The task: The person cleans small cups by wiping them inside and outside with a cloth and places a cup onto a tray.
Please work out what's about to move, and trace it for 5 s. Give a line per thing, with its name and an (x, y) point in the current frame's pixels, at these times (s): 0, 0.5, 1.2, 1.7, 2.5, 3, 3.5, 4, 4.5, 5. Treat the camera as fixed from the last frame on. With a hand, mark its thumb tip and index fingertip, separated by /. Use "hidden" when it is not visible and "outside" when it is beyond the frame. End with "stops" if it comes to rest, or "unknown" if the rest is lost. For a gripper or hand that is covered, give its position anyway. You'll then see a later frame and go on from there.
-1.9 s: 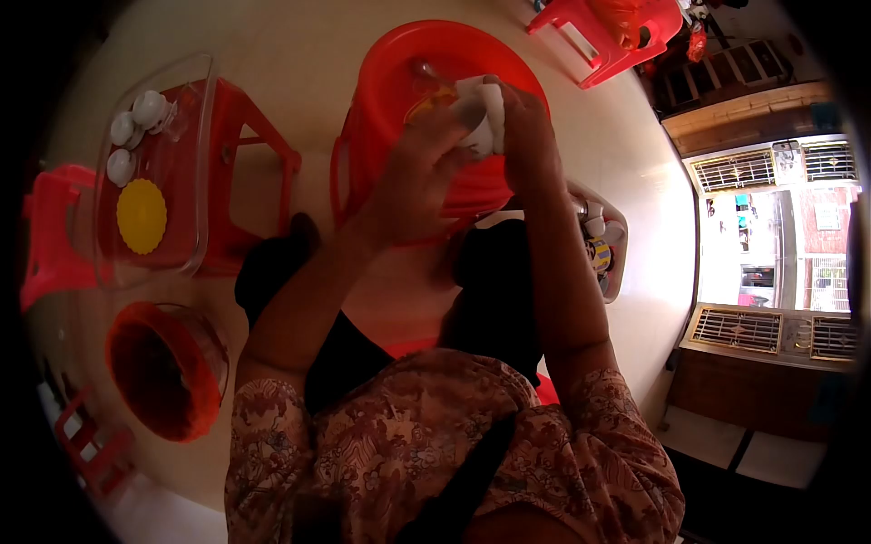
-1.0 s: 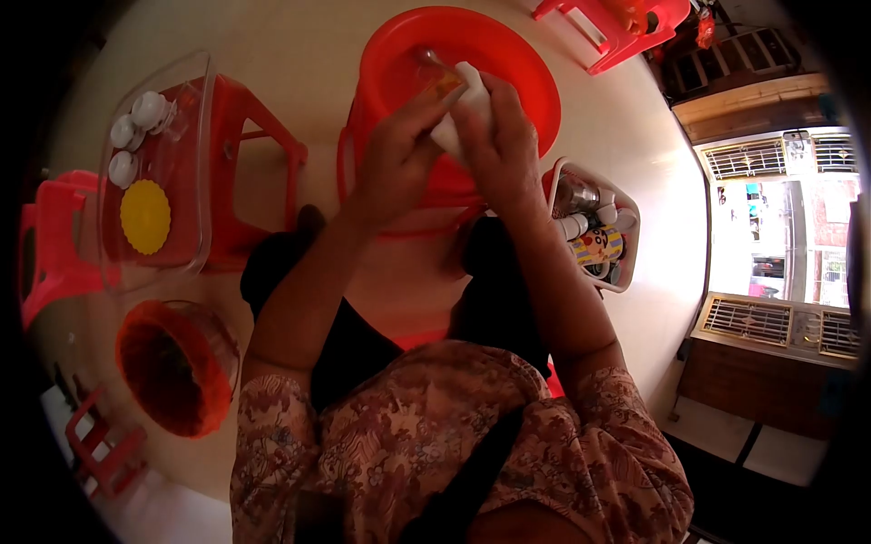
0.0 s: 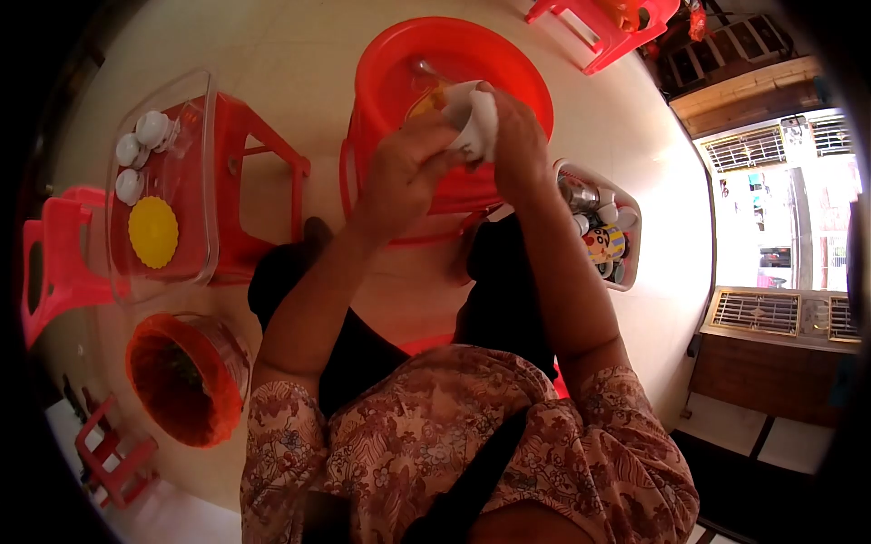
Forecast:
small white porcelain cup: (464, 131) (441, 117) (478, 140) (463, 135) (490, 151) (459, 139) (474, 139) (490, 162) (447, 107) (450, 117)
white cloth: (478, 112) (530, 111) (476, 110) (476, 122) (487, 112) (473, 124) (485, 123) (497, 125) (481, 122) (482, 128)
left hand: (451, 155)/(470, 136) (446, 128)/(469, 107) (458, 163)/(474, 152) (458, 166)/(472, 144) (461, 165)/(487, 156) (454, 161)/(468, 148) (476, 169)/(487, 142) (474, 177)/(484, 171) (415, 116)/(446, 108) (424, 116)/(449, 117)
right hand: (461, 123)/(460, 96) (548, 90)/(503, 76) (470, 99)/(453, 96) (474, 106)/(458, 107) (490, 92)/(457, 107) (475, 118)/(473, 98) (497, 106)/(489, 99) (497, 124)/(464, 127) (497, 110)/(476, 93) (473, 116)/(478, 99)

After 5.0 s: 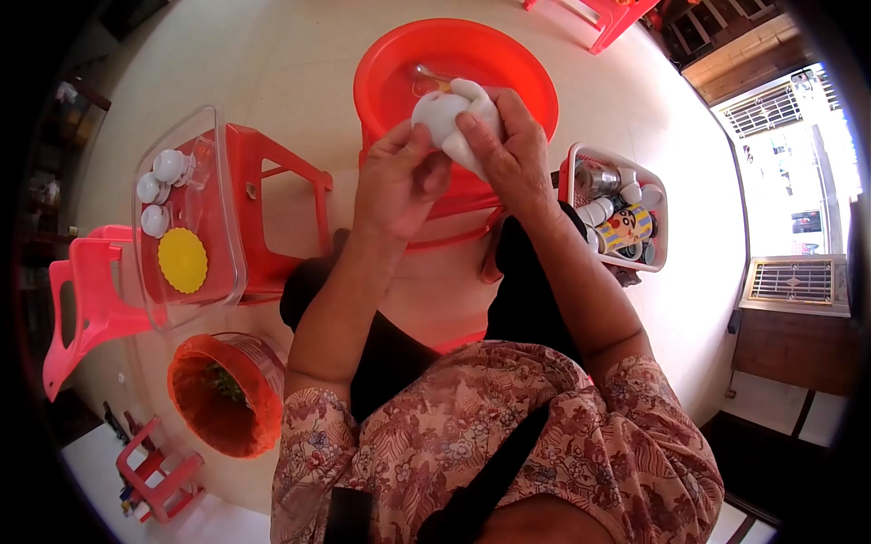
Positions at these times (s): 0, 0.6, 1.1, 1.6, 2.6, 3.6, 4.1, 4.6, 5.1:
small white porcelain cup: (440, 120) (442, 128) (435, 126) (464, 133) (466, 125) (471, 135) (452, 132) (445, 129) (453, 140)
white cloth: (474, 125) (480, 123) (455, 126) (487, 109) (483, 135) (510, 125) (541, 120) (484, 161) (494, 168)
left hand: (414, 123)/(439, 120) (419, 126)/(444, 129) (425, 130)/(450, 133) (450, 140)/(469, 143) (466, 158)/(471, 147) (491, 167)/(463, 97) (462, 164)/(429, 95) (449, 155)/(444, 101) (455, 162)/(451, 109)
right hand: (461, 115)/(466, 97) (464, 117)/(471, 94) (452, 132)/(460, 88) (483, 101)/(462, 105) (486, 121)/(478, 99) (484, 112)/(462, 99) (558, 123)/(543, 98) (456, 178)/(457, 139) (470, 191)/(460, 158)

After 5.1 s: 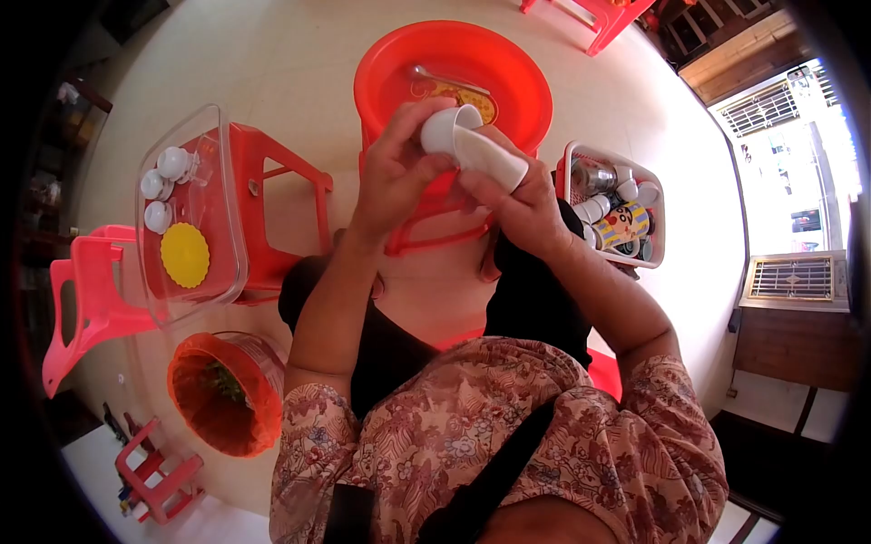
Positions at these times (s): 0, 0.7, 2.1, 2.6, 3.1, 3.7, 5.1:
small white porcelain cup: (449, 132) (436, 150) (401, 130) (398, 148) (404, 144) (440, 144) (433, 148)
white cloth: (489, 158) (482, 161) (436, 155) (428, 179) (444, 150) (457, 179) (465, 167)
left hand: (451, 152)/(447, 103) (427, 133)/(435, 116) (333, 117)/(401, 96) (362, 107)/(405, 122) (376, 126)/(406, 119) (393, 109)/(454, 117) (387, 113)/(439, 124)
right hand: (466, 180)/(456, 149) (451, 165)/(442, 169) (423, 169)/(410, 145) (442, 165)/(417, 147) (415, 187)/(408, 169) (451, 188)/(444, 162) (443, 194)/(438, 166)

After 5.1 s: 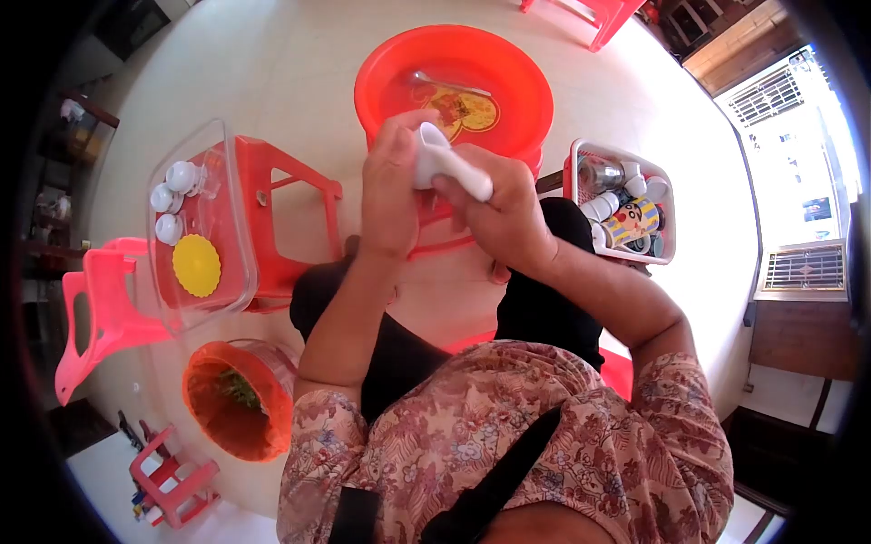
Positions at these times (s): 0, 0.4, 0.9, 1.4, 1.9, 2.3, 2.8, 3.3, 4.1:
small white porcelain cup: (429, 154) (421, 180) (416, 183) (409, 164) (417, 158) (417, 152) (438, 162) (460, 162) (441, 175)
white cloth: (461, 170) (445, 226) (442, 234) (543, 140) (512, 150) (488, 156) (483, 209) (517, 178) (480, 178)
left hand: (381, 121)/(434, 129) (394, 138)/(434, 153) (386, 140)/(424, 158) (370, 119)/(435, 140) (377, 133)/(414, 126) (417, 144)/(428, 107) (437, 179)/(445, 123) (478, 186)/(464, 126) (403, 140)/(460, 146)
right hand: (442, 198)/(435, 171) (456, 221)/(431, 202) (445, 229)/(419, 201) (550, 152)/(529, 141) (542, 144)/(498, 153) (492, 162)/(473, 157) (461, 231)/(459, 163) (502, 177)/(478, 173) (485, 179)/(479, 135)

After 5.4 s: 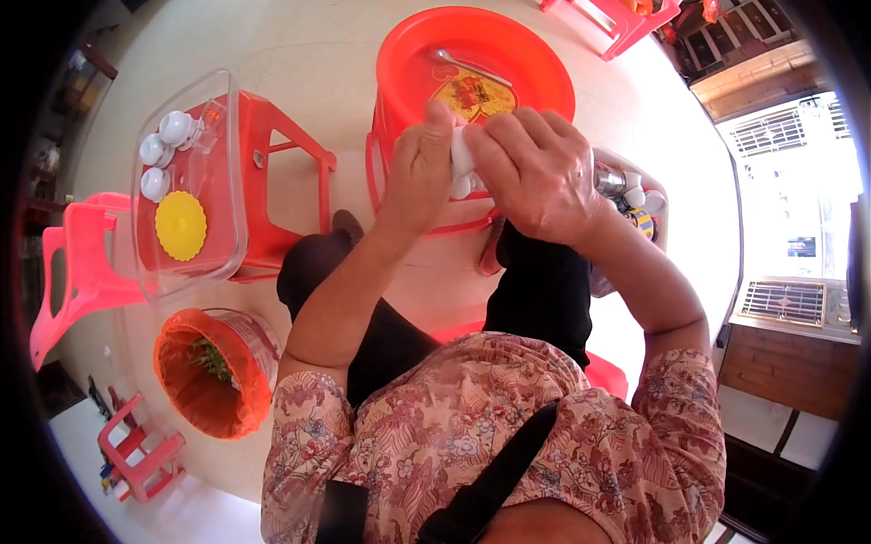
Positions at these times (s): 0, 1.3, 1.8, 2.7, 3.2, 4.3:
small white porcelain cup: (460, 156) (471, 143) (473, 155) (470, 152) (481, 163) (461, 142)
white cloth: (467, 180) (482, 175) (492, 141) (488, 140) (489, 198) (466, 171)
left hand: (428, 101)/(474, 150) (462, 121)/(460, 119) (462, 111)/(467, 145) (450, 116)/(466, 130) (465, 146)/(473, 131) (438, 109)/(457, 121)
right hand: (488, 166)/(479, 139) (467, 145)/(458, 146) (491, 150)/(508, 144) (479, 141)/(495, 142) (471, 171)/(461, 191) (461, 138)/(467, 152)

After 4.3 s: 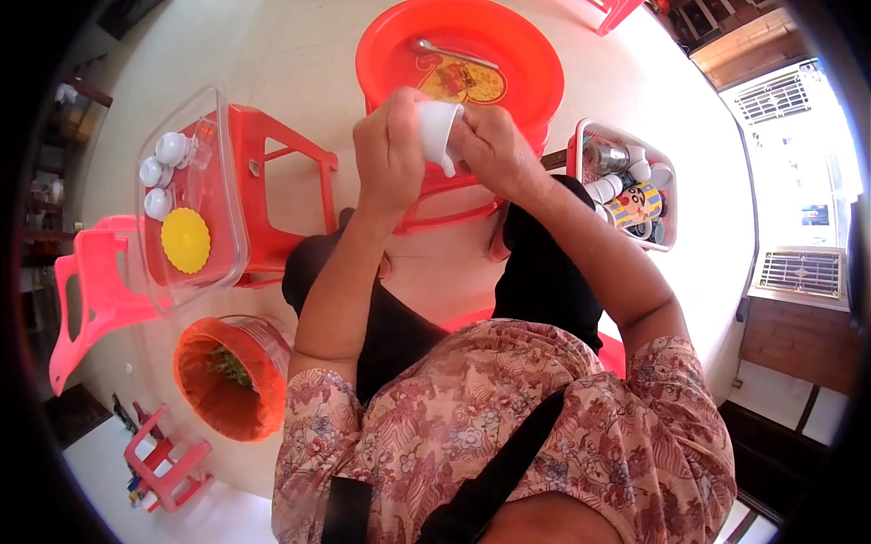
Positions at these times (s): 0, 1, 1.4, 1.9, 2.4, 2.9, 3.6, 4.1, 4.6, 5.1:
small white porcelain cup: (435, 131) (390, 103) (386, 97) (317, 185) (345, 224) (436, 266) (424, 266) (449, 280) (142, 222) (148, 203)
white cloth: (449, 159) (450, 221) (471, 237) (459, 246) (470, 235) (499, 239) (480, 264) (462, 240) (475, 243) (479, 259)
left hand: (406, 100)/(432, 110) (360, 83)/(407, 87) (352, 80)/(425, 83) (274, 164)/(354, 155) (258, 211)/(353, 189) (396, 223)/(457, 248) (379, 235)/(425, 253) (433, 246)/(448, 264) (148, 215)/(131, 217) (150, 201)/(131, 200)
right hand: (440, 126)/(449, 139) (449, 193)/(437, 226) (471, 227)/(460, 230) (461, 240)/(453, 234) (475, 227)/(465, 227) (492, 279)/(483, 222) (467, 264)/(457, 255) (445, 261)/(459, 241) (467, 238)/(467, 235) (470, 254)/(474, 251)

